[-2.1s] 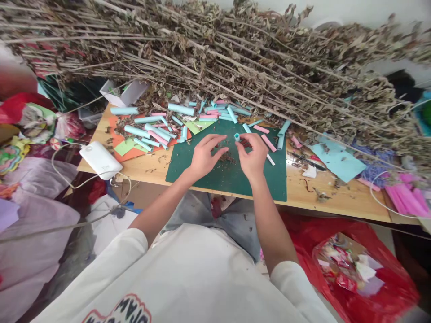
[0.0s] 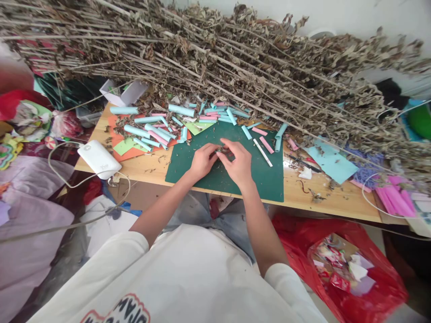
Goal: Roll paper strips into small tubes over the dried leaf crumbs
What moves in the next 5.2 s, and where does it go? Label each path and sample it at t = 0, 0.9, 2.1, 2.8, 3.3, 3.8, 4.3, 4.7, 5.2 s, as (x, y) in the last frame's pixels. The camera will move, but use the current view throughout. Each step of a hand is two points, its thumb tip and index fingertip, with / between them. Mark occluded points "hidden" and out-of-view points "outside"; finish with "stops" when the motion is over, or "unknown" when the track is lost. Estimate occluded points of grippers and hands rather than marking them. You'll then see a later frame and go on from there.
right hand: (221, 152)/(220, 141) (224, 151)/(224, 147) (224, 148)/(221, 148) (219, 152)/(220, 143) (223, 150)/(220, 150) (224, 150)/(222, 148) (219, 152)/(223, 142) (224, 146)/(224, 146) (219, 152)/(224, 146)

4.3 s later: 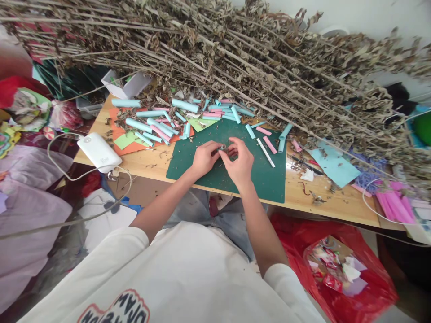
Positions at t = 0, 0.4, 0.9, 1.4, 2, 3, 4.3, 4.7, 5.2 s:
thin white pen-like rod: (266, 153) (266, 153) (266, 153) (266, 153) (264, 151) (245, 147) (237, 139) (247, 136) (242, 140)
right hand: (221, 150)/(226, 140) (228, 144)/(227, 144) (222, 150)/(227, 144) (222, 150)/(222, 147) (266, 143)/(264, 140) (240, 146)/(240, 147) (235, 138)/(233, 140) (243, 135)/(240, 137) (242, 137)/(239, 140)

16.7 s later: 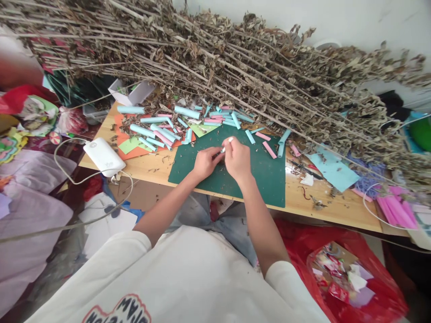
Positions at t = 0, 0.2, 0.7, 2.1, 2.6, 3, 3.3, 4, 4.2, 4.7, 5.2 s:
thin white pen-like rod: (227, 144) (267, 146) (254, 165) hidden hidden (253, 165) stops
right hand: (230, 140)/(225, 145) (273, 145)/(258, 142) (251, 173)/(249, 169) (232, 152)/(226, 152) (230, 154)/(225, 147) (229, 156)/(225, 154) (229, 155)/(228, 152) (229, 161)/(226, 161) (227, 162)/(227, 160) (232, 156)/(229, 156) (239, 152)/(237, 151)

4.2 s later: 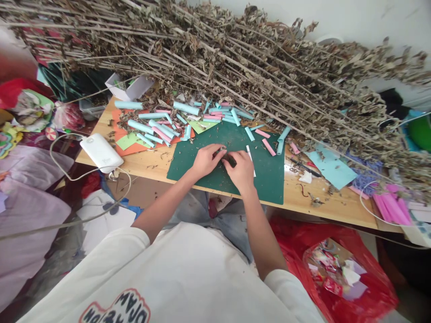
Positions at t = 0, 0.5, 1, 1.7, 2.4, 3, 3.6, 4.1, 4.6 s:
left hand: (225, 152)/(226, 149) (225, 154)/(227, 150) (227, 155)/(228, 152) (222, 155)/(227, 153) (224, 154)/(223, 157) (221, 155)/(223, 157) (224, 155)/(227, 153) stops
right hand: (226, 159)/(225, 158) (231, 154)/(228, 153) (238, 149)/(236, 148) (225, 153)/(223, 151) (227, 151)/(223, 152) (222, 152)/(219, 148) (226, 151)/(224, 152) (228, 154)/(224, 153) (250, 161)/(251, 161)

